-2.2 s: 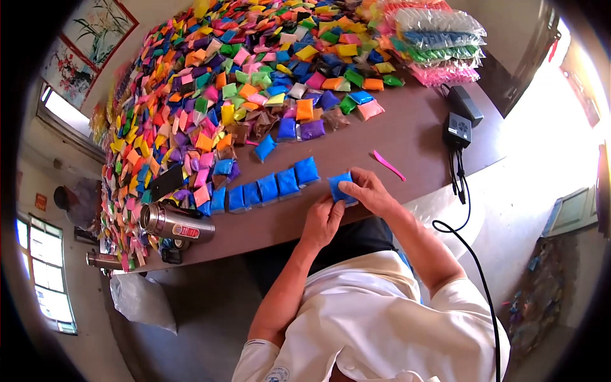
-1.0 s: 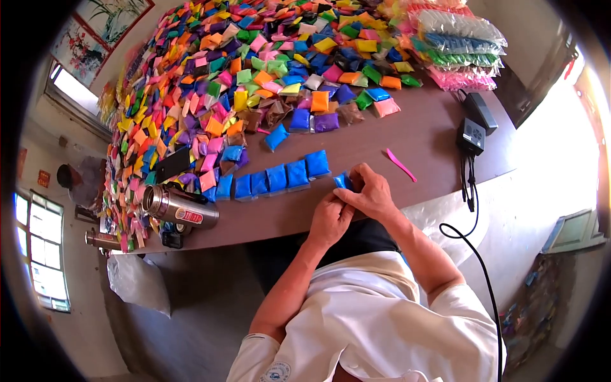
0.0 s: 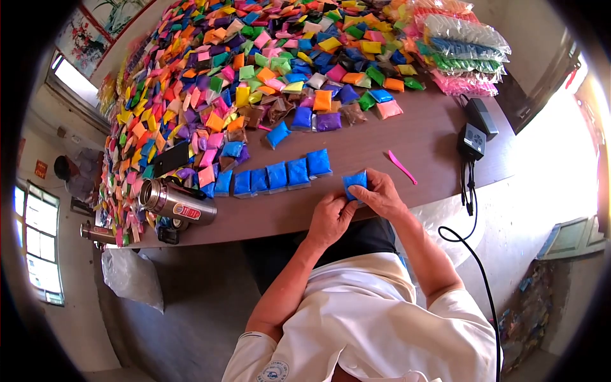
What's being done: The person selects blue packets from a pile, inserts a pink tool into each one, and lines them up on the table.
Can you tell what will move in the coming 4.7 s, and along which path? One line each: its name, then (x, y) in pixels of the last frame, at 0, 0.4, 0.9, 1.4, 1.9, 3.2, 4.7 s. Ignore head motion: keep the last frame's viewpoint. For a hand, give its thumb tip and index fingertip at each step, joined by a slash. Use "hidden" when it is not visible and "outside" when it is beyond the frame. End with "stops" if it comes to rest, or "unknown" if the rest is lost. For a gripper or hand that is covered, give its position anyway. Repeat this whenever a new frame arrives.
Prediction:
blue packet: (355, 184) (355, 186) (354, 183) (352, 183) (350, 182) (354, 168) (340, 154)
right hand: (351, 188)/(353, 187) (356, 180)/(353, 185) (355, 189)/(351, 185) (349, 189)/(346, 184) (354, 184)/(347, 181) (355, 159)/(355, 160) (344, 134)/(347, 133)

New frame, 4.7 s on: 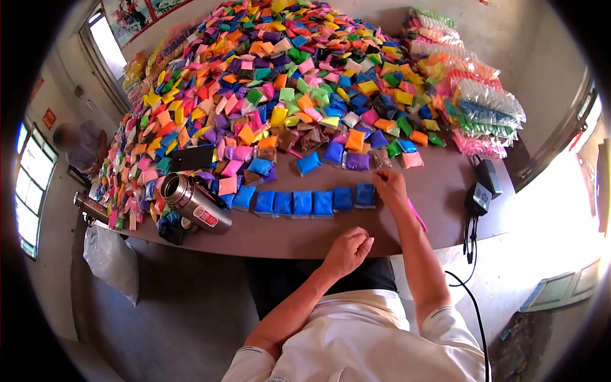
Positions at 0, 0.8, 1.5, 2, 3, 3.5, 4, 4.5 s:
blue packet: hidden hidden (388, 100) (387, 101) (376, 206) (371, 225) (375, 231) (376, 233)
right hand: (373, 176)/(374, 176) (400, 125)/(400, 124) (400, 107)/(398, 100) (388, 108)/(387, 97) (387, 216)/(379, 206) (382, 234)/(376, 219) (379, 231)/(374, 228) (379, 229)/(374, 227)

